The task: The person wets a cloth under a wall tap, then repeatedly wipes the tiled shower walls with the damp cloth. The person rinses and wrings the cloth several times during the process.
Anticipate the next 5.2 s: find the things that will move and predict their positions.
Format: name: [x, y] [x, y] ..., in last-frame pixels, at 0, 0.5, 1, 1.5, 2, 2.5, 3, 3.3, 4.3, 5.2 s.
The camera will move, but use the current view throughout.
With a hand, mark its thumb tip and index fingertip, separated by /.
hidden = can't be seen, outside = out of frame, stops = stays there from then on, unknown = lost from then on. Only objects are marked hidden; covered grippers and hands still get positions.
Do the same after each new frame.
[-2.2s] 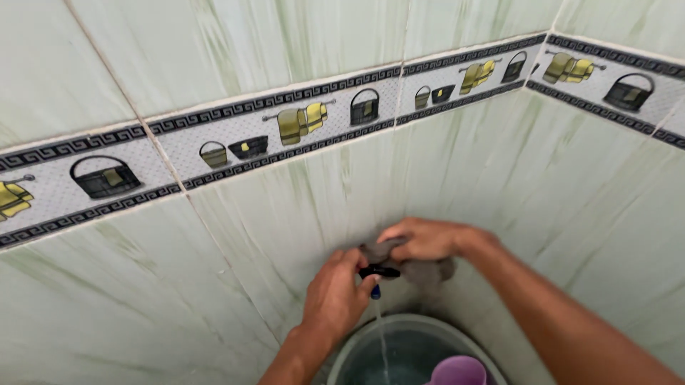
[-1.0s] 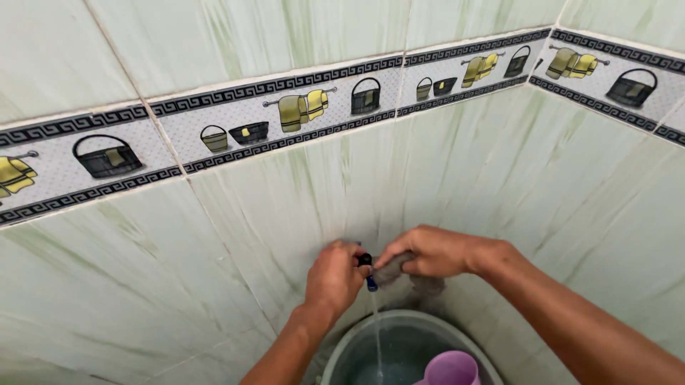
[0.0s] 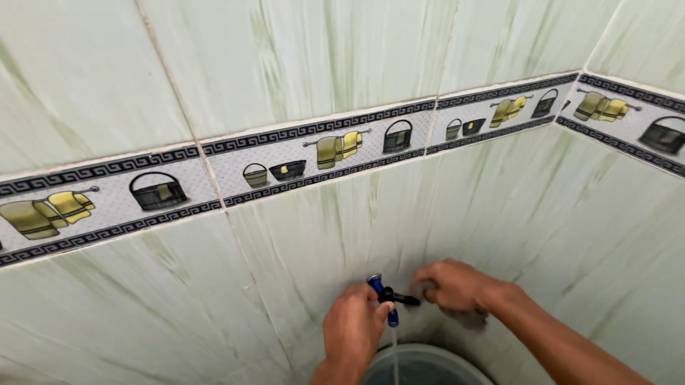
grey-brown cloth: [444, 303] [393, 279] [386, 275] [382, 277] [406, 289] [415, 306] [415, 296] [429, 268] [383, 307] [374, 297]
left hand: [389, 305]/[373, 297] [392, 306]/[367, 305] [393, 305]/[367, 304] [392, 303]/[367, 296] [391, 304]/[363, 297] [395, 307]/[366, 310] [397, 309]/[367, 312] [394, 295]/[384, 295] [392, 300]/[386, 297] [373, 283]/[365, 287]
right hand: [430, 297]/[415, 290] [393, 281]/[394, 271] [381, 282]/[394, 269] [395, 285]/[377, 270] [405, 280]/[393, 264] [405, 291]/[397, 280] [409, 283]/[400, 270] [422, 259]/[414, 241] [402, 282]/[401, 279] [392, 306]/[391, 284]

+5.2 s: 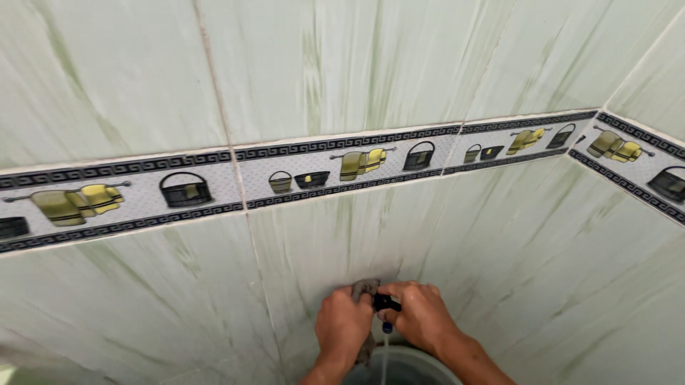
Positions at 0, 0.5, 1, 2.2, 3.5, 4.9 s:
grey-brown cloth: [365, 305] [373, 330] [370, 320] [369, 300] [368, 287] [408, 305]
left hand: [366, 291]/[357, 294] [376, 305]/[384, 301] [370, 302]/[372, 298] [369, 304]/[356, 296] [380, 271]/[368, 260] [343, 302]/[349, 289]
right hand: [383, 316]/[383, 293] [390, 319]/[384, 293] [389, 317]/[385, 294] [385, 309]/[385, 279] [394, 265]/[391, 260] [391, 299]/[375, 292]

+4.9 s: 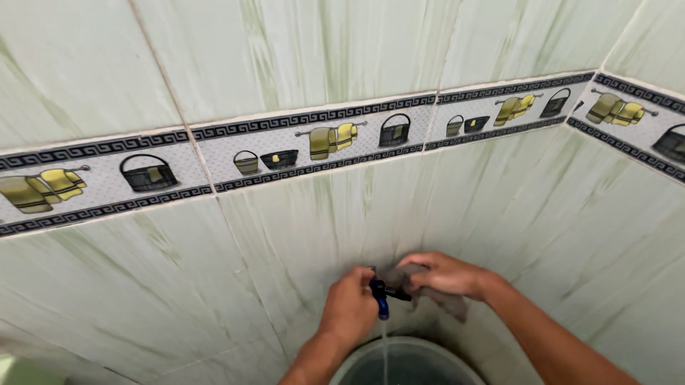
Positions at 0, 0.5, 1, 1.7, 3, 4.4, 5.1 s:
grey-brown cloth: [430, 289] [459, 258] [462, 262] [287, 300] outside outside outside
left hand: [365, 285]/[371, 273] [400, 268]/[395, 262] [454, 227]/[454, 224] [284, 255]/[241, 266] outside outside outside
right hand: [412, 283]/[396, 276] [455, 254]/[435, 234] [478, 261]/[468, 216] [311, 253]/[323, 237] outside outside outside

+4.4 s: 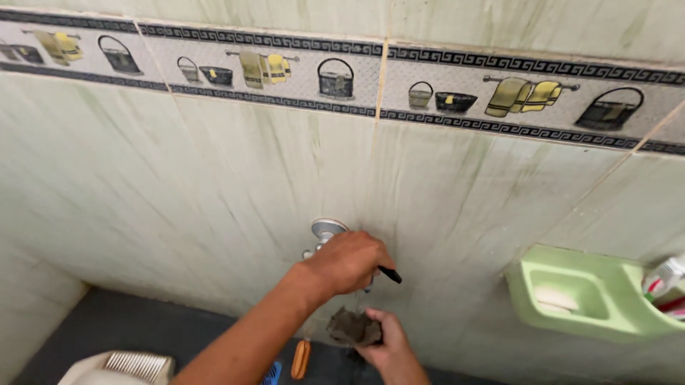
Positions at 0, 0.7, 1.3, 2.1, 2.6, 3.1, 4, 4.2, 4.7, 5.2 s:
grey-brown cloth: [354, 327] [334, 324] [331, 319] [358, 332] [362, 249] [362, 249] [387, 261] [358, 244] [342, 248] [345, 257]
black lever handle of blue tap: [387, 272] [351, 273] [351, 273] [351, 273] [344, 276] [362, 267] stops
left hand: [368, 273]/[389, 273] [311, 307]/[300, 312] [329, 292]/[321, 287] [357, 315]/[342, 300] [334, 278]/[333, 267] [362, 283]/[334, 273] [340, 283]/[332, 269] [341, 286]/[335, 267] [320, 275]/[319, 261] [319, 286]/[320, 268]
right hand: [370, 311]/[362, 309] [349, 303]/[339, 302] [355, 301]/[365, 289] [356, 329]/[371, 294] [352, 268]/[356, 244] [367, 258]/[365, 240] [396, 261]/[389, 235] [370, 250]/[360, 218] [357, 257]/[342, 227] [367, 267]/[339, 229]

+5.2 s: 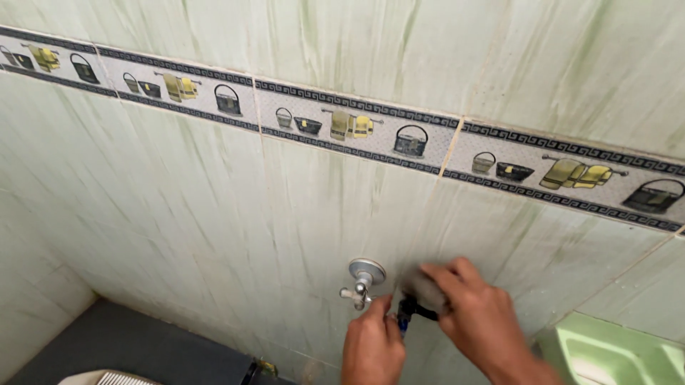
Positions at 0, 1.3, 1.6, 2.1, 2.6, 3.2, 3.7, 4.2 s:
grey-brown cloth: [425, 290] [493, 337] [482, 356] [482, 310] [463, 319] [433, 342] [423, 343] [425, 364]
left hand: [390, 315]/[389, 297] [467, 329]/[438, 293] [464, 329]/[459, 329] [419, 328]/[402, 312] [402, 332]/[397, 310] [401, 319]/[412, 299] [397, 321]/[410, 302] [369, 321]/[377, 293]
right hand: [445, 303]/[422, 263] [508, 328]/[491, 311] [490, 342]/[478, 332] [476, 314]/[476, 287] [461, 314]/[453, 305] [425, 330]/[422, 311] [417, 343]/[421, 327] [423, 378]/[421, 344]

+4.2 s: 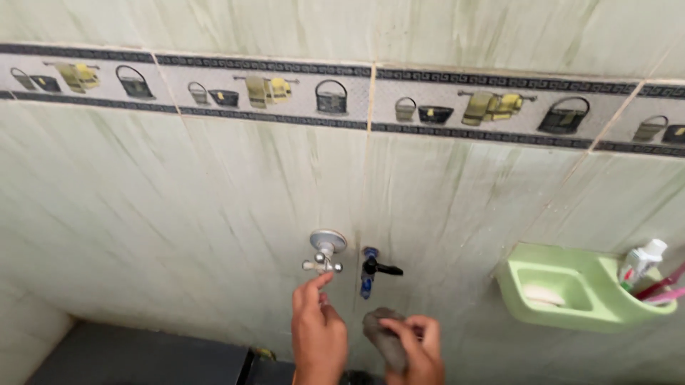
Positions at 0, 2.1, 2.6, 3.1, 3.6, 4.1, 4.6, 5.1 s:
grey-brown cloth: [387, 337] hidden [352, 294] [347, 300] [374, 332] [373, 315] [381, 318] [396, 283]
left hand: [324, 307]/[328, 278] [358, 309]/[361, 280] [354, 319]/[368, 301] [343, 314]/[344, 294] [340, 289]/[340, 283] [342, 277]/[358, 265] [347, 280]/[363, 270] [361, 289]/[363, 269]

